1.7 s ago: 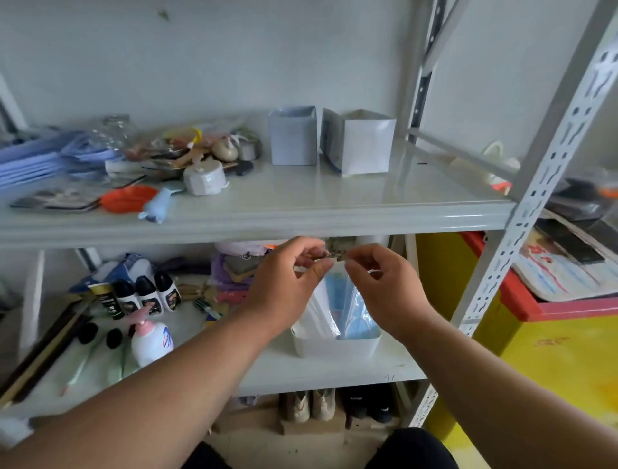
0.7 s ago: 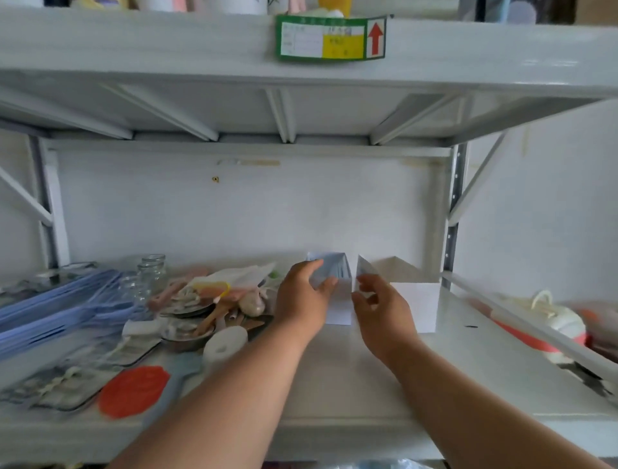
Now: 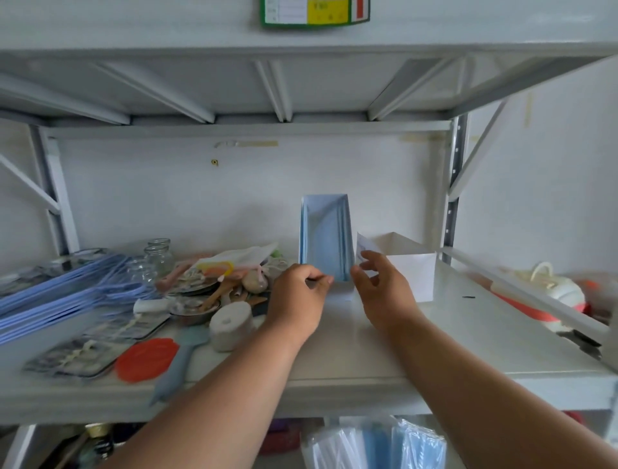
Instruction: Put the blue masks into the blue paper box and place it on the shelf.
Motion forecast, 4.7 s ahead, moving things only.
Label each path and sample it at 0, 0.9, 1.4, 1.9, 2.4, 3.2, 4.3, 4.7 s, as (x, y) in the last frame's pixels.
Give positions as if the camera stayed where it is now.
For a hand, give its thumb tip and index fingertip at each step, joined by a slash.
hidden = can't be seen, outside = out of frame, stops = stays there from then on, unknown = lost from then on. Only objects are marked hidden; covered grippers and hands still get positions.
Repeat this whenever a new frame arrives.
light blue paper box: (325, 240) (327, 244) (324, 245) (325, 244) (326, 245) (319, 245) (324, 249) (320, 251)
left hand: (330, 275)/(325, 281) (311, 272)/(298, 249) (315, 273)/(298, 254) (308, 273)/(303, 282) (309, 269)/(309, 280) (342, 285)/(310, 271) (320, 284)/(319, 289) (344, 285)/(310, 264)
right hand: (356, 264)/(364, 249) (354, 277)/(357, 267) (353, 279)/(355, 270) (349, 278)/(354, 268) (353, 285)/(356, 272) (350, 290)/(347, 269) (345, 280)/(345, 271) (352, 289)/(335, 278)

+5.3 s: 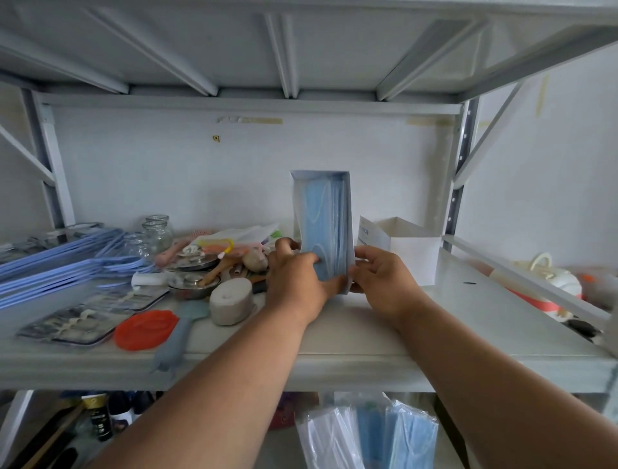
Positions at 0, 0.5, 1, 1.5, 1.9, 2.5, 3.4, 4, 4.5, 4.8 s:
light blue paper box: (323, 231) (328, 230) (334, 227) (338, 228) (338, 228) (335, 230) (335, 229) (338, 228) (337, 228) (343, 225)
stack of wrapped blue masks: (323, 230) (326, 229) (328, 224) (331, 226) (342, 227) (343, 229) (343, 228) (343, 226) (340, 225) (346, 220)
left hand: (354, 277)/(322, 262) (327, 268)/(322, 272) (329, 266)/(320, 277) (330, 266)/(321, 277) (337, 267)/(328, 277) (330, 264)/(324, 274) (331, 264)/(324, 272) (355, 275)/(332, 266) (334, 264)/(325, 272) (336, 259)/(330, 268)
right hand: (356, 273)/(339, 260) (356, 266)/(347, 253) (368, 255)/(364, 220) (382, 260)/(367, 227) (381, 252)/(378, 225) (367, 257)/(373, 236) (360, 257)/(355, 262) (364, 263)/(345, 262) (369, 260)/(351, 232) (378, 252)/(375, 214)

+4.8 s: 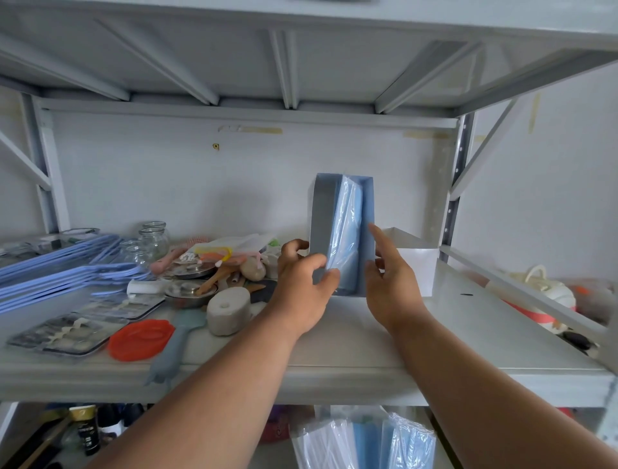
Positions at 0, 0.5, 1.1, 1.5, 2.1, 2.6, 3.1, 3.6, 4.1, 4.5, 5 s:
light blue paper box: (342, 235) (326, 222) (322, 265) stops
stack of wrapped blue masks: (345, 230) (357, 217) (343, 219) (339, 202) (342, 213) (340, 231) (346, 251) (345, 256) (343, 261) (366, 255) (406, 369)
left hand: (334, 269)/(328, 278) (339, 259)/(337, 273) (329, 245)/(332, 256) (322, 247)/(319, 265) (315, 255)/(312, 268) (325, 258)/(323, 260) (331, 264)/(321, 255) (336, 270)/(327, 260) (334, 268)/(330, 262) (353, 262)/(355, 257) (366, 361)/(360, 372)
right hand: (377, 262)/(373, 225) (375, 245)/(361, 228) (364, 247)/(355, 248) (362, 246)/(344, 247) (352, 252)/(359, 264) (350, 261)/(358, 267) (358, 264)/(364, 241) (352, 264)/(351, 244) (347, 263)/(355, 252) (374, 255)/(370, 246) (418, 373)/(413, 357)

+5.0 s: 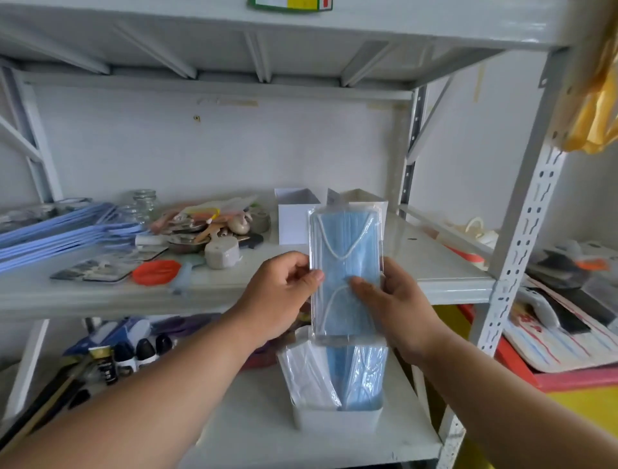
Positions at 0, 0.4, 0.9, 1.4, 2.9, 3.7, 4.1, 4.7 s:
stack of wrapped blue masks: (347, 274) (358, 346) (363, 361) (364, 366) (359, 355) stops
left hand: (320, 270)/(317, 278) (330, 342)/(330, 345) (342, 360)/(340, 361) (348, 365)/(345, 368) (342, 362)/(338, 338) (313, 331)/(308, 294) (305, 342)/(301, 313) (300, 379)/(288, 355)
right hand: (354, 274)/(353, 267) (369, 347)/(364, 343) (371, 361)/(371, 361) (373, 367)/(374, 365) (377, 363)/(391, 340) (340, 341)/(342, 321) (334, 349)/(336, 329) (327, 384)/(333, 372)

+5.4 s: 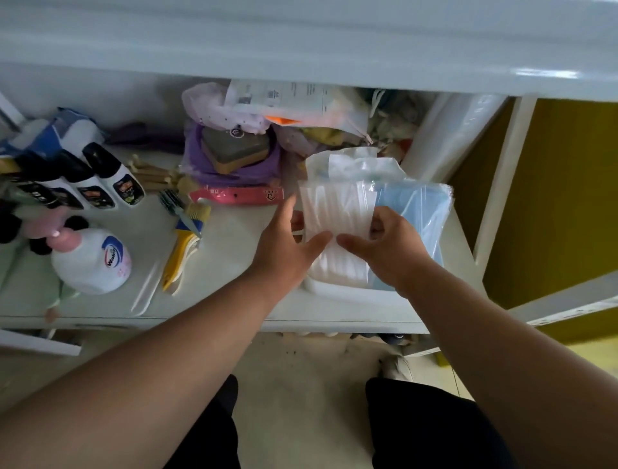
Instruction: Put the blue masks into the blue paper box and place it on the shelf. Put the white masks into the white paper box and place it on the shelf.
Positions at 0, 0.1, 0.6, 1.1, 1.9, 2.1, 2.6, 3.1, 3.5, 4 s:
stack of wrapped white masks: (338, 230) (339, 231) (349, 221) (378, 297) hidden hidden hidden hidden hidden hidden
left hand: (333, 233)/(301, 192) (334, 235)/(307, 196) (336, 229)/(310, 190) (377, 245)/(336, 197) unknown
right hand: (335, 237)/(359, 229) (335, 238)/(358, 233) (348, 230)/(349, 211) (372, 243)/(366, 224) unknown

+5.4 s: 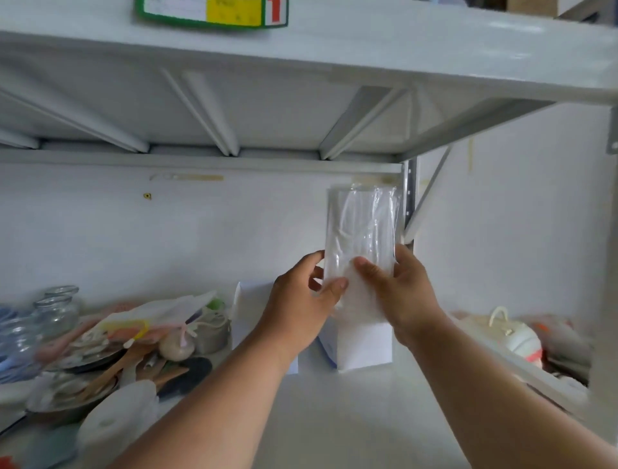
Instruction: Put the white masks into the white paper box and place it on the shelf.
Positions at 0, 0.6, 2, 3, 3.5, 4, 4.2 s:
stack of wrapped white masks: (360, 251) (383, 254) (367, 270) (349, 280) (338, 281) stops
left hand: (345, 278)/(339, 259) (367, 316)/(351, 281) (375, 330)/(347, 275) (362, 317)/(351, 300) (367, 324)/(352, 276) (368, 328)/(346, 301) (368, 328)/(345, 289)
right hand: (357, 255)/(364, 251) (384, 260)/(391, 257) (372, 270)/(391, 261) (382, 278)/(386, 261) (379, 283)/(374, 303) (390, 281)/(369, 290) (391, 287)/(378, 279)

